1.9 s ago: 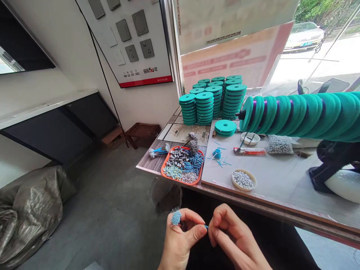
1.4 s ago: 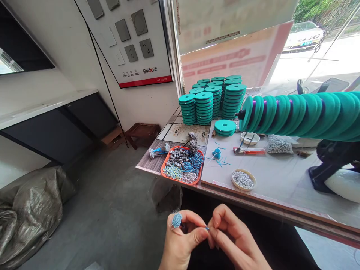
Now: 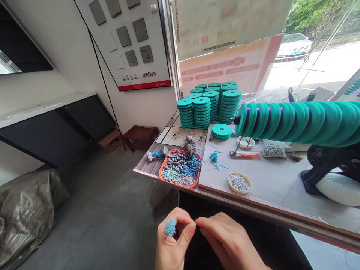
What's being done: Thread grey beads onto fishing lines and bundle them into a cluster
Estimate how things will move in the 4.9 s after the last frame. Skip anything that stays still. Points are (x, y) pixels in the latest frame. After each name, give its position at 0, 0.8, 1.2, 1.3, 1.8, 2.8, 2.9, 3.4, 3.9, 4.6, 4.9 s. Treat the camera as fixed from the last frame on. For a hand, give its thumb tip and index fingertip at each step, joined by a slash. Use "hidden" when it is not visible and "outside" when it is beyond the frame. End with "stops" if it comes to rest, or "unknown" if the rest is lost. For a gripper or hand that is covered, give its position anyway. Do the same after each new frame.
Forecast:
light-blue bead cluster on wires: (170, 228) (160, 222) (163, 219) (164, 219) (168, 215) (217, 151) (215, 151) (197, 187) (191, 206) (191, 208) (194, 212)
left hand: (194, 225)/(194, 234) (185, 220)/(183, 236) unknown
right hand: (206, 228)/(198, 228) (208, 226)/(208, 236) (208, 230)/(211, 239) (209, 230)/(212, 241) (212, 227)/(215, 240) (216, 228)/(218, 241) (216, 229)/(218, 240) (223, 228)/(220, 233) (218, 229)/(216, 235) (216, 228)/(214, 237) (216, 220)/(219, 231)

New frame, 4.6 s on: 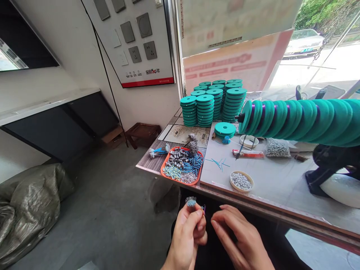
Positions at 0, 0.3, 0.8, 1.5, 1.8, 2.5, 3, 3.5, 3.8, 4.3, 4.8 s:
light-blue bead cluster on wires: (191, 203) (194, 207) (194, 212) (180, 206) (176, 209) (170, 213) (173, 214) (165, 211) (166, 212) (168, 214) (157, 199)
small blue ribbed tube: hidden hidden hidden hidden hidden hidden (219, 221) (222, 209) (219, 206) (219, 207) (227, 219)
thin fishing line: hidden hidden hidden hidden hidden hidden hidden (188, 236) (188, 237) (188, 239) (194, 231)
left hand: (204, 209)/(200, 212) (205, 208)/(202, 217) (205, 207)/(202, 220) (189, 204)/(191, 223) (189, 207)/(187, 230) (181, 211)/(184, 233) (184, 213)/(185, 236) (177, 208)/(179, 228) (176, 211)/(180, 231) (179, 212)/(181, 234) (164, 196)/(163, 213)
right hand: (216, 223)/(214, 231) (216, 215)/(218, 226) (216, 215)/(219, 228) (209, 226)/(213, 247) (204, 228)/(208, 248) (199, 232)/(197, 238) (195, 242)/(204, 265) (193, 238)/(203, 247) (190, 242)/(196, 251) (192, 245)/(193, 257) (203, 240)/(202, 242)

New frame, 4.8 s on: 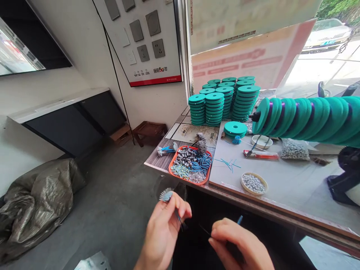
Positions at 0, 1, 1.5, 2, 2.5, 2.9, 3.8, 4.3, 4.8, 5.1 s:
light-blue bead cluster on wires: (166, 196) (171, 162) (188, 140) (184, 148) (176, 164) (182, 201) (185, 208) (187, 213) (190, 226) (190, 228)
grey bead cluster on wires: (200, 137) (200, 137) (200, 137) (201, 137) (189, 158) (193, 196) (197, 203) (199, 207) (203, 217) (205, 220)
small blue ribbed tube: (240, 220) (241, 212) (239, 213) (240, 212) (247, 208) hidden hidden hidden hidden hidden
thin fishing line: (205, 230) (206, 224) (205, 225) (206, 224) (216, 218) (213, 214) hidden hidden hidden hidden
left hand: (173, 194)/(173, 210) (182, 168)/(182, 170) (193, 145)/(191, 142) (203, 137)/(201, 136) (196, 163)/(190, 169) (207, 201)/(200, 204) (211, 205)/(209, 213) (209, 209)/(204, 210) (210, 227)/(196, 211) (214, 222)/(204, 211)
right hand: (214, 239)/(213, 241) (213, 227)/(214, 234) (213, 229)/(215, 239) (213, 228)/(216, 238) (222, 225)/(224, 230) (221, 222)/(221, 228) (218, 218)/(218, 225) (219, 216)/(219, 224) (221, 213)/(224, 224) (220, 215)/(221, 222)

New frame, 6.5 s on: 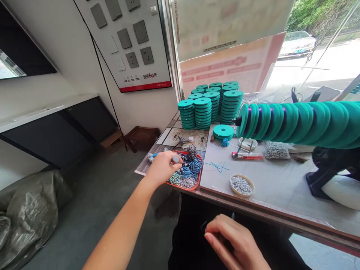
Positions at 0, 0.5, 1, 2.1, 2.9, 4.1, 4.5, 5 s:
light-blue bead cluster on wires: (175, 159) (170, 159) (162, 158) (184, 210) (185, 211) (182, 222) (183, 222) (194, 234)
left hand: (179, 164)/(181, 164) (176, 169)/(178, 168) (180, 174)/(178, 171) (202, 223)/(195, 226) (202, 224)/(195, 227) (206, 224)/(204, 223) (205, 223)/(206, 226) (200, 220)/(202, 232)
right hand: (209, 234)/(210, 242) (208, 235)/(210, 244) (213, 232)/(210, 236) (204, 234)/(204, 243) (202, 235)/(206, 245) (212, 228)/(210, 224) (211, 226)/(207, 223) (211, 226)/(205, 224)

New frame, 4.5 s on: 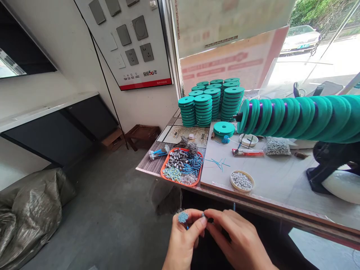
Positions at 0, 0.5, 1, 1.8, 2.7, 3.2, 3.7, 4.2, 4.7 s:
light-blue bead cluster on wires: (183, 217) (194, 227) (176, 215) (170, 216) (172, 150) (173, 167) (176, 192) (173, 205) (172, 208)
grey bead cluster on wires: (192, 149) (192, 149) (192, 149) (192, 149) (192, 149) (192, 149) (188, 183) (183, 197) (181, 198)
grey oval bead: (203, 215) (203, 217) (205, 216) (201, 224) hidden hidden hidden hidden hidden
left hand: (205, 217)/(205, 220) (199, 214)/(202, 226) (189, 206)/(195, 212) (195, 214)/(193, 227) (177, 153)/(179, 151) (194, 139)/(193, 137) (196, 191)/(195, 196) (192, 198)/(189, 209) (195, 202)/(189, 212)
right hand: (211, 220)/(206, 216) (211, 219)/(205, 218) (213, 217)/(207, 218) (209, 223)/(203, 228) (204, 226)/(204, 235) (212, 222)/(211, 231) (217, 221)/(214, 225) (215, 219)/(212, 224) (214, 220)/(211, 224)

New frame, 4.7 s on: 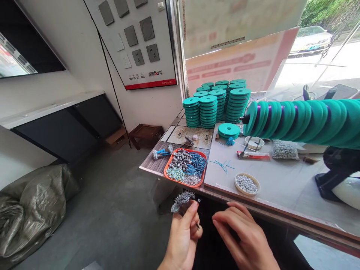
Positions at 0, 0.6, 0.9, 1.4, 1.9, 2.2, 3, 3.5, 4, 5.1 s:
light-blue bead cluster on wires: (175, 208) (174, 211) (173, 212) (172, 214) (178, 223) (176, 225) (177, 218) (184, 139) (198, 205) (197, 209)
grey bead cluster on wires: (185, 198) (182, 201) (182, 201) (181, 203) (185, 210) (186, 213) (191, 202) (195, 143) (202, 146) (202, 146)
left hand: (199, 202)/(192, 212) (198, 203)/(196, 208) (198, 203)/(196, 208) (197, 204)/(195, 209) (199, 210)/(193, 208) (200, 214)/(193, 209) (195, 210)/(190, 214) (192, 137)/(190, 133) (208, 206)/(203, 216) (207, 209)/(201, 222)
right hand: (218, 221)/(215, 226) (219, 218)/(214, 224) (220, 217)/(216, 223) (221, 219)/(220, 226) (219, 215)/(219, 225) (218, 217)/(220, 228) (212, 225)/(217, 241) (216, 220)/(213, 228) (218, 220)/(215, 234) (213, 219)/(214, 235)

